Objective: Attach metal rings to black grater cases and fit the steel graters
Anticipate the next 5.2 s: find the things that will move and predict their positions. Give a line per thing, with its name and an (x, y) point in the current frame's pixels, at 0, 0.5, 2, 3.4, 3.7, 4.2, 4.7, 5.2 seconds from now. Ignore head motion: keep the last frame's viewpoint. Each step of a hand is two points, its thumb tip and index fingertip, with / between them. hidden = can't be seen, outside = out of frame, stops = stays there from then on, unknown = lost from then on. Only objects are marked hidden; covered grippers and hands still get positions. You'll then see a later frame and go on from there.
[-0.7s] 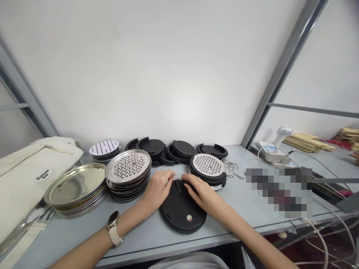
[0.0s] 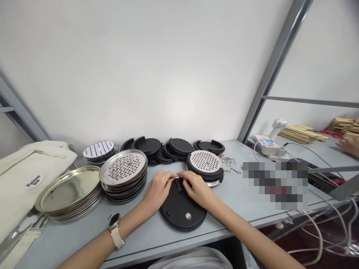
round black grater case with sticker: (183, 204) (182, 204) (183, 201) (183, 197) stops
small metal ring clip: (177, 177) (178, 178) (175, 173) (168, 165) stops
left hand: (172, 178)/(176, 181) (174, 179)/(179, 180) (170, 178)/(174, 180) (168, 171)/(168, 166) (165, 170)/(163, 164) (165, 168)/(165, 165) (168, 170)/(165, 169) (168, 172)/(166, 170)
right hand: (184, 179)/(175, 176) (187, 181)/(177, 176) (178, 167)/(177, 171) (171, 162)/(172, 168) (170, 163)/(167, 165) (169, 168)/(165, 167) stops

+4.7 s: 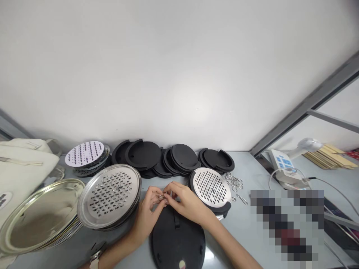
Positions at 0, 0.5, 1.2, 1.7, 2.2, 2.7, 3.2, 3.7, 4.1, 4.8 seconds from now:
round black grater case with sticker: (178, 239) (178, 239) (178, 239) (178, 239) (178, 239) (178, 238) (178, 237) (176, 236) (158, 237) (161, 238)
small metal ring clip: (164, 196) (165, 198) (169, 199) (170, 199) (175, 203) (173, 206) (181, 203) (175, 202) (169, 203) (170, 203)
left hand: (165, 199)/(162, 195) (165, 200)/(163, 196) (167, 202)/(167, 201) (166, 201)/(166, 207) (170, 203)/(168, 212) (168, 211)/(172, 212) (176, 225)/(179, 219) (177, 254)/(198, 242) (156, 232)/(166, 226) (168, 218)/(167, 219)
right hand: (168, 196)/(164, 196) (167, 199)/(166, 200) (168, 195)/(169, 198) (172, 197)/(175, 201) (184, 208)/(184, 216) (175, 211)/(174, 219) (183, 203)/(179, 210) (181, 206)/(173, 204) (172, 207)/(173, 214) (176, 206)/(173, 211)

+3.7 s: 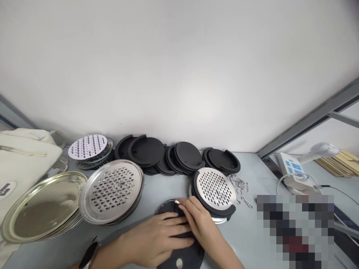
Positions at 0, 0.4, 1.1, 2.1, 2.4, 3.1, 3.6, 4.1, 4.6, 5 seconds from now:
round black grater case with sticker: (177, 235) (158, 235) (161, 236) (161, 235) (161, 236) (161, 235) (161, 235) (161, 236) (161, 237) (160, 242)
left hand: (178, 254)/(200, 245) (157, 230)/(167, 225) (169, 216)/(169, 218) (168, 215)/(173, 202) (169, 216)/(173, 199) (169, 221)/(172, 207) (168, 218)/(172, 206) (168, 217)/(173, 206) (168, 218)/(171, 207) (169, 202)/(167, 207)
right hand: (184, 206)/(175, 203) (174, 206)/(174, 213) (177, 205)/(174, 210) (175, 209)/(173, 210) (176, 211)/(174, 213) (179, 211)/(174, 214) (180, 213)/(173, 212) (181, 214)/(173, 209) (179, 212)/(175, 215) (179, 212)/(175, 214)

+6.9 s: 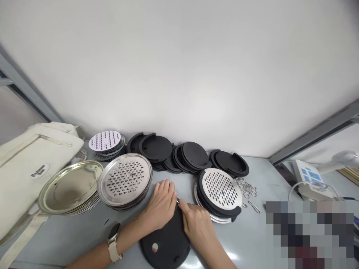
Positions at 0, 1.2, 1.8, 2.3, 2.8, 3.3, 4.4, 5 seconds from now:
round black grater case with sticker: (164, 231) (165, 231) (165, 233) (166, 234) (164, 237) (169, 225) (168, 229) (167, 233)
small metal ring clip: (178, 200) (179, 202) (180, 207) (187, 214) stops
left hand: (173, 194)/(175, 196) (175, 195)/(175, 196) (177, 196)/(176, 197) (174, 193)/(175, 196) (178, 233)/(181, 208) (175, 240)/(191, 215) (182, 219)/(180, 219) (186, 226)/(194, 217)
right hand: (187, 209)/(182, 212) (185, 210)/(183, 215) (184, 213)/(182, 218) (192, 222)/(190, 228) (192, 221)/(192, 227) (193, 219)/(196, 229) (195, 217)/(194, 224) (195, 219)/(193, 227)

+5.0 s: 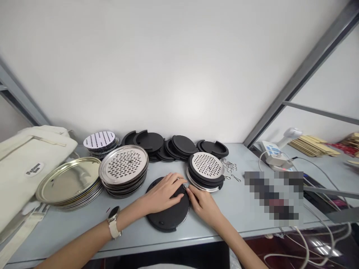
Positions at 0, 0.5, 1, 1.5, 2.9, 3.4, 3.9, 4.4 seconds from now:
left hand: (182, 194)/(188, 186) (182, 195)/(189, 191) (183, 195)/(189, 193) (182, 196)/(186, 188) (182, 195)/(176, 195) stops

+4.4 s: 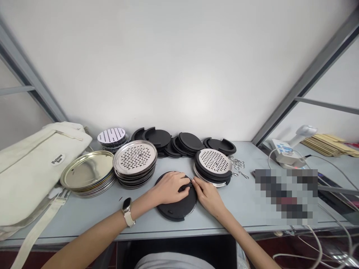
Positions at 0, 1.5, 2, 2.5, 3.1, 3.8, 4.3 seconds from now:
left hand: (188, 188)/(186, 188) (185, 183)/(183, 184) (187, 189)/(185, 189) (189, 190)/(187, 188) (190, 189)/(196, 185) stops
right hand: (194, 180)/(194, 190) (196, 184)/(200, 192) (195, 186)/(198, 194) (195, 186)/(197, 194) (194, 187)/(195, 194) (194, 187)/(199, 195) (194, 188)/(200, 197)

